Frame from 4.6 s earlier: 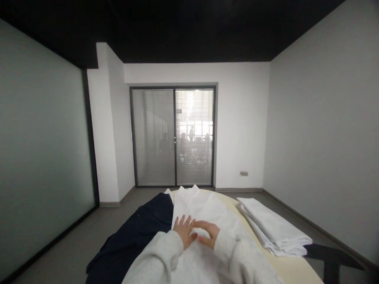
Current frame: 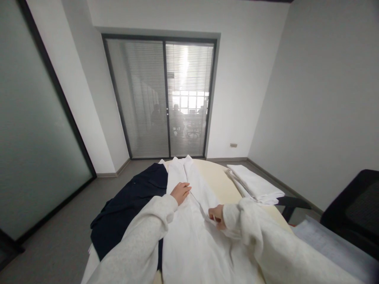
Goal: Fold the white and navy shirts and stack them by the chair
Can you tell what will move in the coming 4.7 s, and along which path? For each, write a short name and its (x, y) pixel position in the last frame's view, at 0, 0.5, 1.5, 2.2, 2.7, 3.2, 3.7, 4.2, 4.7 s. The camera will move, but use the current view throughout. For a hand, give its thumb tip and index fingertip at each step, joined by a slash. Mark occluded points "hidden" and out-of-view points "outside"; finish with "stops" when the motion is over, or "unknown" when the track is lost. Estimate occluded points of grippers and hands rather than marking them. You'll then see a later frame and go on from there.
left hand: (189, 192)/(192, 189) (186, 188)/(189, 185) (185, 186)/(188, 182) (188, 192)/(190, 185) (190, 195)/(192, 186) (190, 192)/(193, 186) (193, 197)/(197, 191) (192, 195)/(194, 189) (192, 198)/(194, 186)
right hand: (219, 231)/(211, 224) (211, 247)/(195, 215) (199, 227)/(192, 208) (194, 214)/(190, 199) (196, 201)/(197, 199) (193, 207)/(190, 200) (195, 207)/(193, 209) (192, 203)/(191, 188) (191, 205)/(193, 187)

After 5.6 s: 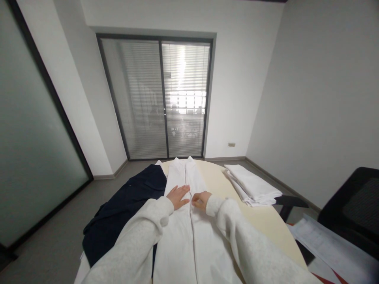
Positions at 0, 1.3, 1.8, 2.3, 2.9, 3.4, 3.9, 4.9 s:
white shirt: (191, 226) (189, 228) (190, 230) (188, 235) (189, 237) (189, 241) (189, 232) (189, 219)
left hand: (189, 201)/(191, 189) (185, 195)/(187, 186) (181, 192)/(179, 183) (188, 203)/(187, 190) (191, 221)/(190, 202) (191, 227)/(189, 209) (182, 197)/(178, 194) (181, 186)/(174, 195)
right hand: (192, 204)/(192, 203) (188, 219)/(184, 201) (195, 220)/(194, 211) (189, 233)/(187, 212) (198, 221)/(191, 215) (189, 230)/(187, 209) (201, 191)/(200, 189) (198, 185)/(202, 189)

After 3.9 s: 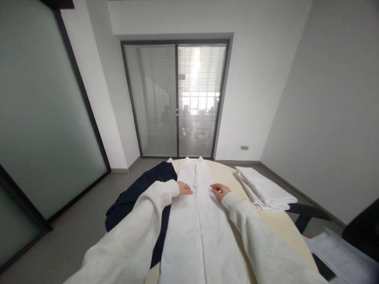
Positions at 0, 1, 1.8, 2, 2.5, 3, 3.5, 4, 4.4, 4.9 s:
white shirt: (198, 225) (197, 214) (197, 208) (197, 207) (197, 208) (197, 207) (197, 208) (197, 208) (196, 207) (196, 200)
left hand: (192, 192)/(189, 190) (191, 183)/(185, 190) (189, 175)/(188, 169) (189, 176)/(189, 171) (188, 174)/(189, 171) (193, 173)/(190, 167) (191, 171)/(191, 168) (188, 171)/(186, 167) (194, 170)/(193, 169) (187, 167)/(188, 163)
right hand: (211, 189)/(210, 187) (208, 183)/(212, 187) (204, 179)/(202, 176) (203, 178)/(203, 175) (203, 180)/(202, 175) (197, 186)/(193, 179) (197, 186)/(192, 179) (197, 186)/(193, 180) (197, 187)/(192, 180) (215, 166)/(205, 176)

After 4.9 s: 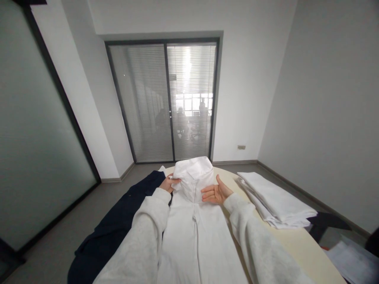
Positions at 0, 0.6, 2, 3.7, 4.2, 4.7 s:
white shirt: (194, 225) (195, 226) (201, 247) hidden (200, 266) (200, 255)
left hand: (180, 181)/(182, 175) (183, 172)/(185, 169) (178, 188)/(172, 198) unknown
right hand: (215, 176)/(203, 191) (209, 176)/(207, 171) (215, 197)/(214, 197) unknown

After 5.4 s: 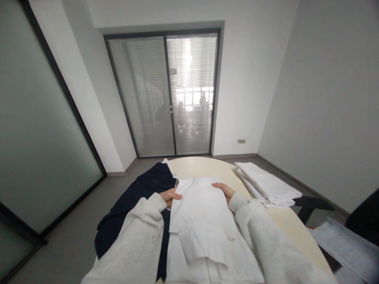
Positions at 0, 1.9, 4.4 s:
left hand: (182, 197)/(188, 190) (184, 191)/(187, 187) (183, 187)/(186, 182)

